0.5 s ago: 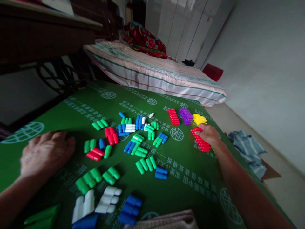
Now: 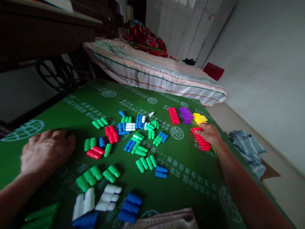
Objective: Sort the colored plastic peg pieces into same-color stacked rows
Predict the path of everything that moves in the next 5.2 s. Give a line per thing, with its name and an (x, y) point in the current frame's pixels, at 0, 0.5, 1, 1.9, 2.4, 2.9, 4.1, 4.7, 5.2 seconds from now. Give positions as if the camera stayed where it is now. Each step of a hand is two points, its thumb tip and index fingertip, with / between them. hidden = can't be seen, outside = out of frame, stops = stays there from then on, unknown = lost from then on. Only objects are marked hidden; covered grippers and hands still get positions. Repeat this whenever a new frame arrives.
red plastic peg piece: (113, 137) (113, 137) (113, 137) (113, 146) (199, 141) (203, 135) (203, 134) (202, 134) hidden
left hand: (75, 135)/(67, 135) (76, 135)/(66, 134) (73, 137)/(68, 136) (71, 140)/(67, 138) (73, 136)/(67, 136) (75, 135)/(67, 134) (76, 134)/(67, 134) (76, 134)/(68, 135) (73, 140)/(67, 138)
right hand: (197, 131)/(199, 126) (201, 125)/(202, 123) (177, 132)/(176, 129) (117, 150)/(116, 149) (194, 142)/(194, 140) (202, 136)/(202, 134) (201, 136)/(203, 131) (209, 131)/(208, 130) (159, 155)/(157, 153)

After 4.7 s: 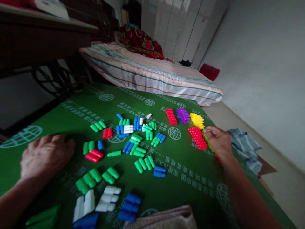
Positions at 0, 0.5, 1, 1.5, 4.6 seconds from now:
red plastic peg piece: (94, 156) (94, 156) (135, 155) (169, 155) hidden
left hand: (75, 138)/(67, 140) (71, 144)/(66, 143) (70, 147)/(67, 145) (71, 144)/(65, 143) (71, 140)/(65, 140)
right hand: (205, 131)/(204, 129) (156, 155)/(155, 154) (90, 166)/(88, 167) (166, 157)/(166, 155) (184, 131)/(183, 130)

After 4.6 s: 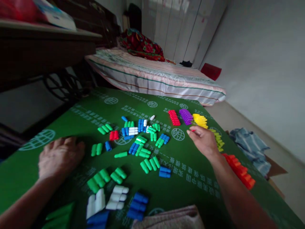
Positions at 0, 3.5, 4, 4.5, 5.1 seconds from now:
right hand: (188, 132)/(187, 131) (205, 142)/(213, 133) (222, 135)/(229, 130) (144, 150)/(144, 148) (114, 142)/(112, 140)

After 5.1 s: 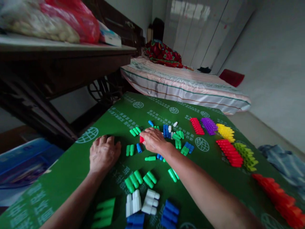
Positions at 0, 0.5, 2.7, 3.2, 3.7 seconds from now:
red plastic peg piece: (142, 139) (144, 142) (233, 144) stops
right hand: (144, 142)/(142, 140) (146, 144)/(147, 143) (234, 147)/(234, 136) (232, 147)/(233, 137) (241, 152)/(238, 148)

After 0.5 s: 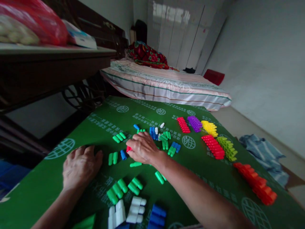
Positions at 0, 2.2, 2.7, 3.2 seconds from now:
red plastic peg piece: (129, 149) (217, 139) stops
right hand: (130, 151)/(132, 150) (217, 142)/(217, 132) (216, 142)/(216, 133) (222, 147)/(221, 143)

